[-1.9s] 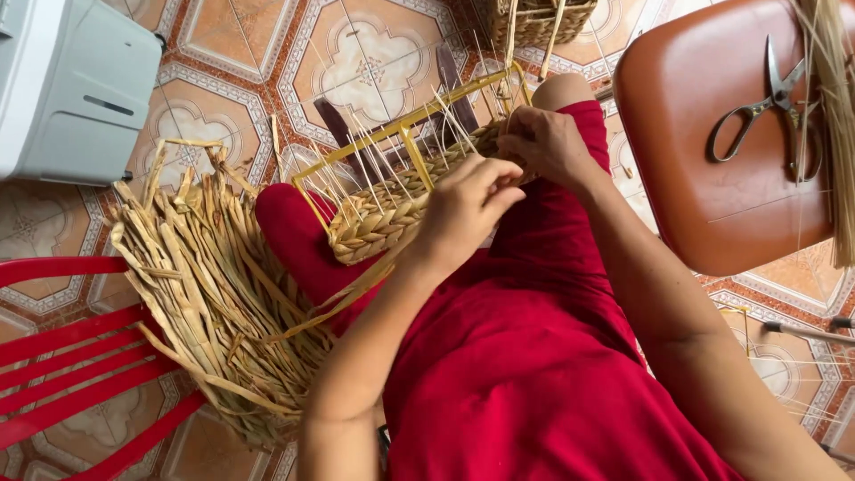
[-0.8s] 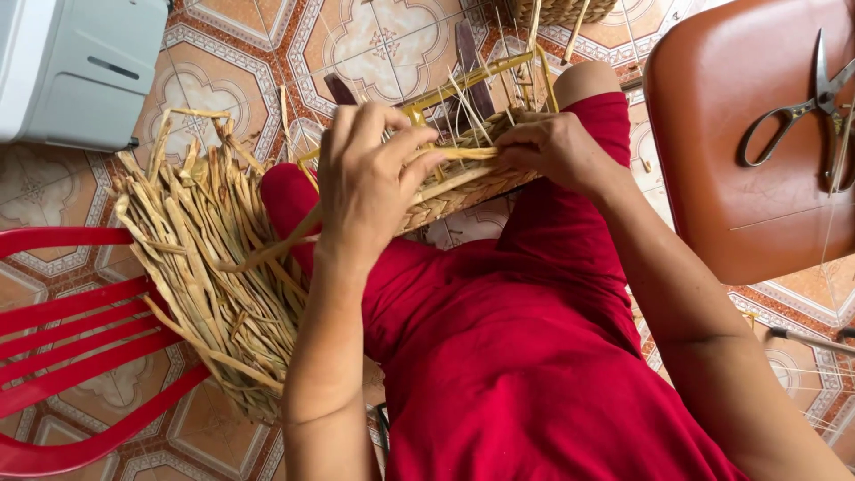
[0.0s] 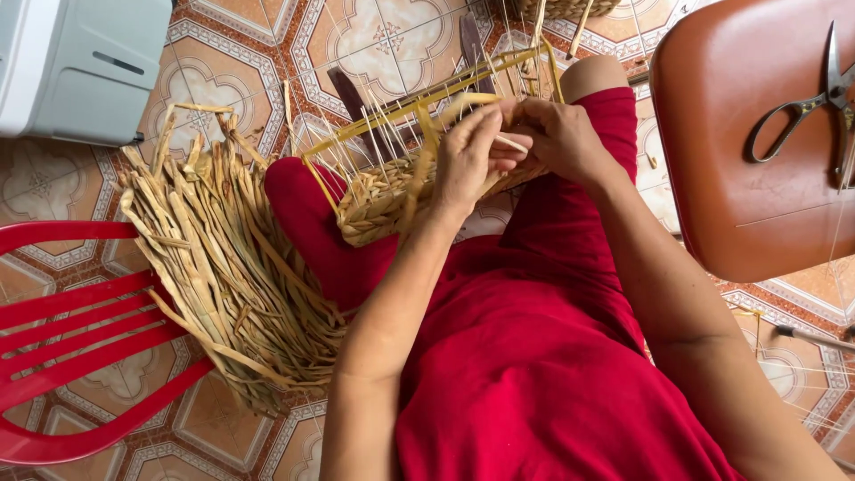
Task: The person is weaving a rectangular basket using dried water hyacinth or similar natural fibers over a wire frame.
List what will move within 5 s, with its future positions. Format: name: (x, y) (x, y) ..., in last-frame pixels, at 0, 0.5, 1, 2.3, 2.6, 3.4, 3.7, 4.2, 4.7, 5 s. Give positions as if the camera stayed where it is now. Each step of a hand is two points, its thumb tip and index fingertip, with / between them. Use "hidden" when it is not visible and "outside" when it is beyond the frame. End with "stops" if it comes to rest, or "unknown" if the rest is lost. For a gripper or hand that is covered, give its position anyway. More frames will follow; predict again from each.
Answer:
partly woven basket on yellow wire frame: (430, 150) (430, 144) (430, 151) (444, 157) (443, 162) (439, 158) (450, 162) (454, 165) stops
dried water hyacinth weaving strand: (427, 134) (332, 236) (372, 249) (348, 200) (353, 213) (344, 215) (342, 203) (394, 151) (413, 214) (416, 216)
left hand: (498, 118)/(512, 126) (460, 169)/(445, 166) (454, 183)/(462, 163) (455, 181)/(439, 175) (475, 183)/(463, 172) (437, 200)/(435, 186) (441, 198)/(428, 175) (466, 152)/(465, 152) (464, 136)/(462, 136) (457, 156)/(473, 156)
right hand: (513, 133)/(514, 125) (502, 144)/(507, 135) (517, 132)/(517, 126) (489, 155)/(491, 145) (492, 147)/(495, 141) (494, 153)/(488, 132) (484, 174)/(477, 159) (492, 159)/(494, 147) (494, 153)/(495, 151) (492, 151)/(493, 152)

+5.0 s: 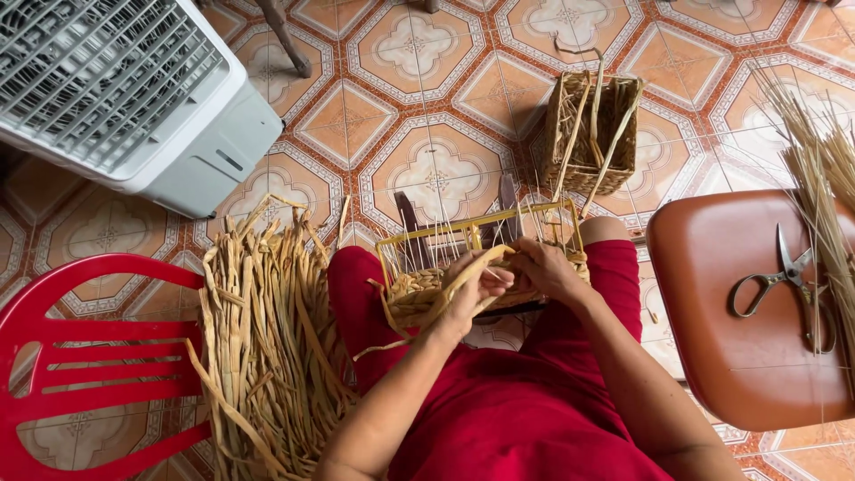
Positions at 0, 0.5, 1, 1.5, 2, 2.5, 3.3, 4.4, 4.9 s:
dried water hyacinth weaving strand: (444, 297) (415, 322) (454, 337) (450, 332) (449, 330) (423, 331) (446, 241) (478, 196) (489, 195)
left hand: (487, 254)/(499, 257) (480, 272)/(463, 243) (457, 294)/(447, 299) (416, 312)/(409, 324) (407, 291)/(395, 279) (488, 290)/(484, 275) (496, 278)/(484, 271) (481, 265)/(477, 261) (475, 258)/(474, 240)
right hand: (512, 257)/(513, 259) (503, 273)/(502, 268) (504, 264)/(507, 260) (504, 267)/(507, 262) (503, 269)/(506, 261) (503, 267)/(506, 258) (495, 272)/(495, 264) (504, 262)/(503, 253) (491, 263)/(494, 260)

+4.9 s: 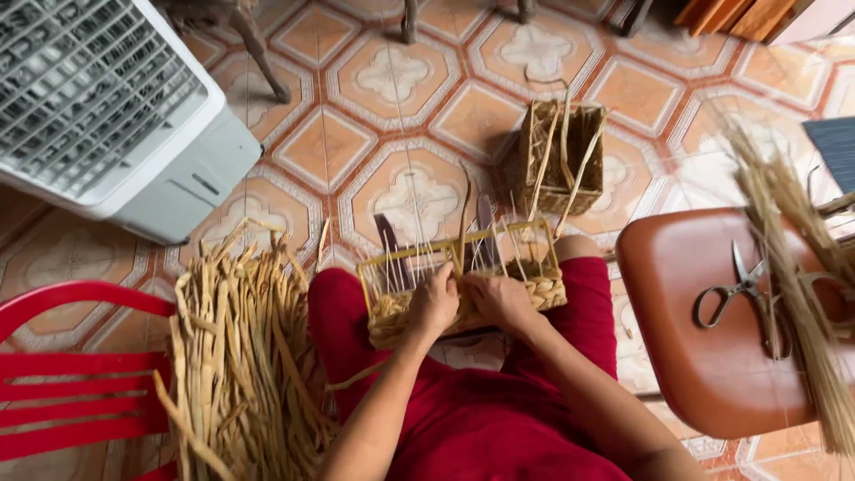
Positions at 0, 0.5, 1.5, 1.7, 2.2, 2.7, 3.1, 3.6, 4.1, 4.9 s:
partly woven basket on yellow wire frame: (461, 281) (454, 296) (457, 290) (459, 298) (462, 287) (465, 285) (461, 281) stops
left hand: (453, 282)/(451, 265) (444, 285)/(439, 282) (440, 291)/(445, 286) (435, 294)/(438, 288) (442, 290)/(445, 291) (445, 311)/(438, 311) (368, 335)/(364, 328) (325, 339)/(318, 328) (422, 316)/(426, 298) (432, 297)/(431, 288)
right hand: (468, 287)/(471, 283) (461, 300)/(461, 292) (472, 270)/(468, 259) (467, 263)/(464, 263) (469, 280)/(471, 276) (474, 287)/(471, 280) (509, 272)/(503, 267) (529, 265)/(526, 263) (497, 279)/(490, 271) (451, 298)/(450, 289)

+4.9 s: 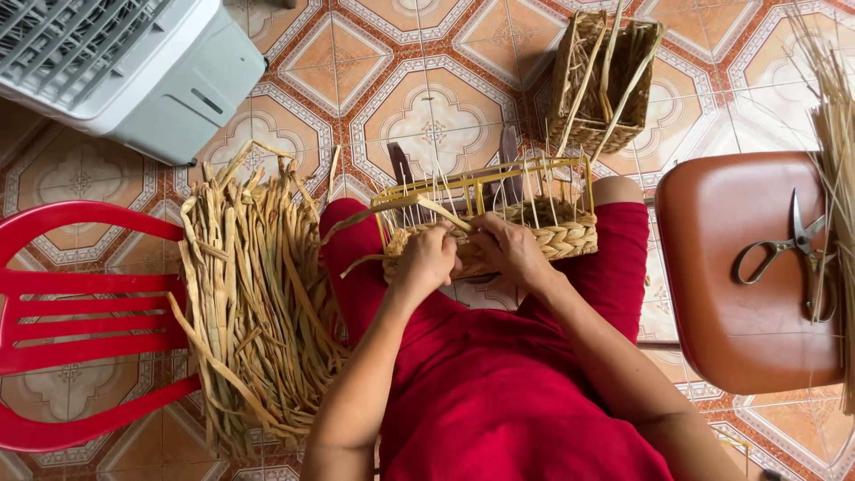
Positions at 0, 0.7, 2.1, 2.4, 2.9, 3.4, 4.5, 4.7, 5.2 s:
left hand: (455, 236)/(455, 226) (438, 250)/(424, 225) (449, 233)/(448, 225) (463, 261)/(460, 254) (403, 271)/(396, 269) (408, 267)/(404, 259) (438, 247)/(435, 222) (420, 256)/(404, 221) (423, 285)/(399, 251)
right hand: (476, 237)/(475, 228) (467, 239)/(462, 233) (467, 239)/(463, 231) (457, 243)/(453, 233) (454, 239)/(458, 235) (451, 253)/(444, 237) (446, 245)/(443, 238) (439, 249)/(439, 246) (440, 238)/(442, 230)

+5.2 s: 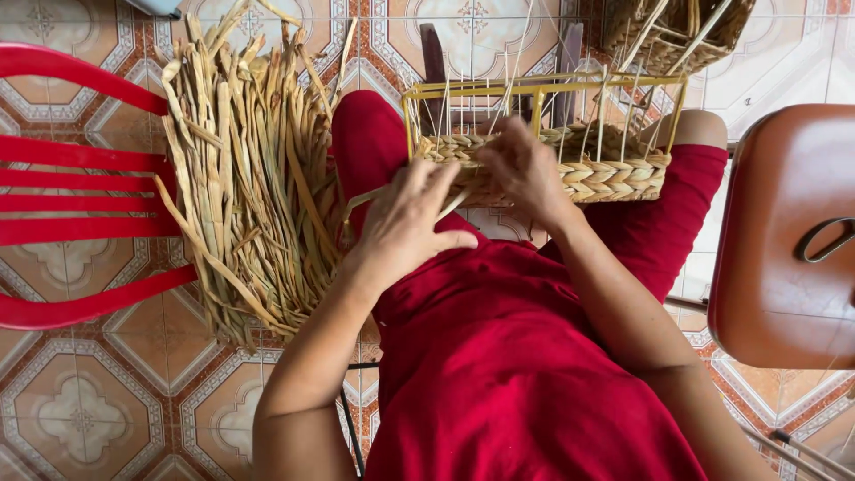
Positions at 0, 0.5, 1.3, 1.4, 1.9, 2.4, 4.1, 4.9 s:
long dried water hyacinth strand: hidden hidden hidden hidden hidden (292, 184) (175, 307) (314, 204)
left hand: (457, 205)/(435, 160) (450, 169)/(434, 153) (448, 168)/(441, 147) (426, 169)/(411, 146) (321, 174)/(315, 167) (291, 192)/(293, 191) (52, 306)/(78, 296) (453, 173)/(453, 160)
right hand: (483, 150)/(487, 141) (460, 167)/(459, 152) (461, 157)/(454, 143) (454, 163)/(450, 151) (474, 161)/(469, 141) (494, 164)/(484, 158) (482, 157)/(475, 138) (476, 187)/(484, 183)

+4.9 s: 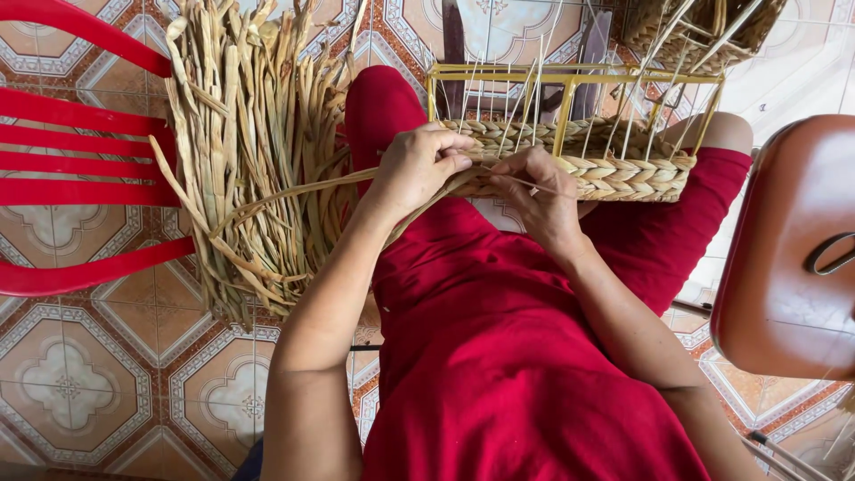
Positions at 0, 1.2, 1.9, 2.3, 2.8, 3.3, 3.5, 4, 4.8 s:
long dried water hyacinth strand: (327, 183) (380, 118) (522, 108) (359, 173) (313, 208) (326, 151) (332, 144) (330, 148) (330, 159)
left hand: (472, 161)/(473, 148) (404, 125)/(384, 114) (458, 122)/(466, 131) (400, 150)/(384, 128) (413, 171)/(411, 143) (424, 173)/(410, 160) (430, 189)/(415, 180) (423, 134)/(437, 129) (423, 122)/(427, 120)
right hand: (496, 177)/(505, 173) (454, 154)/(456, 141) (479, 131)/(473, 127) (455, 137)/(455, 132) (465, 130)/(465, 121) (441, 146)/(445, 130) (444, 142)/(450, 120) (440, 132)/(446, 128) (438, 147)/(444, 144)

